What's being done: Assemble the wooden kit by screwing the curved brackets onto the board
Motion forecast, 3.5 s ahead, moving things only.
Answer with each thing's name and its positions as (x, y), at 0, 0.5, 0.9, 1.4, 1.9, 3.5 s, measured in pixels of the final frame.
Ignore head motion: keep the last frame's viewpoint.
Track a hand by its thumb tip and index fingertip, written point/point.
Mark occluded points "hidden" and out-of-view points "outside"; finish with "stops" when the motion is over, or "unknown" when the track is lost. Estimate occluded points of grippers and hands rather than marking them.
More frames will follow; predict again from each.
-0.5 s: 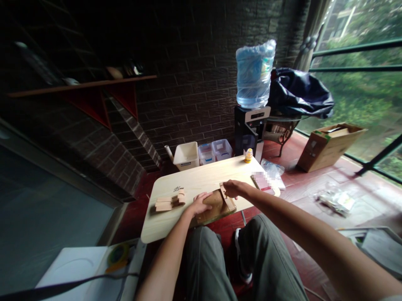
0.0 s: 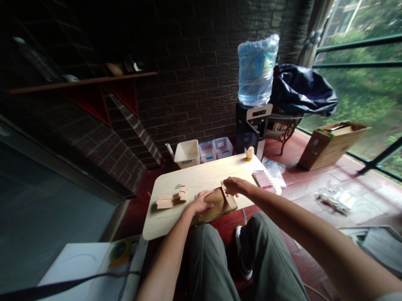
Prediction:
left hand: (211, 206)/(212, 193) (214, 198)/(214, 193) (215, 207)/(214, 193) (216, 199)/(213, 193) stops

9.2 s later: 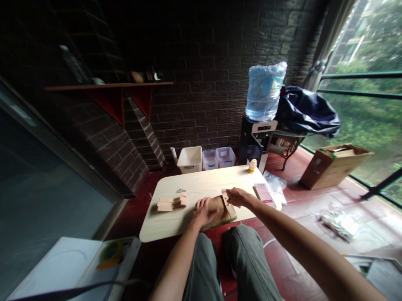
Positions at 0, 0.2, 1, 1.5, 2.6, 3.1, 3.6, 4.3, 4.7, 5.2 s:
left hand: (217, 211)/(211, 199) (218, 211)/(211, 199) (220, 210)/(212, 199) (219, 211)/(212, 199) (217, 211)/(210, 199) (217, 211)/(210, 198) (218, 210)/(211, 198) (219, 209)/(213, 197) (220, 210)/(218, 201) (226, 222)/(223, 205)
right hand: (229, 201)/(230, 198) (230, 202)/(231, 197) (229, 201)/(229, 196) (230, 201)/(229, 198) (227, 204)/(224, 196) (227, 201)/(227, 196) (229, 201)/(228, 195) (228, 198)/(224, 193) stops

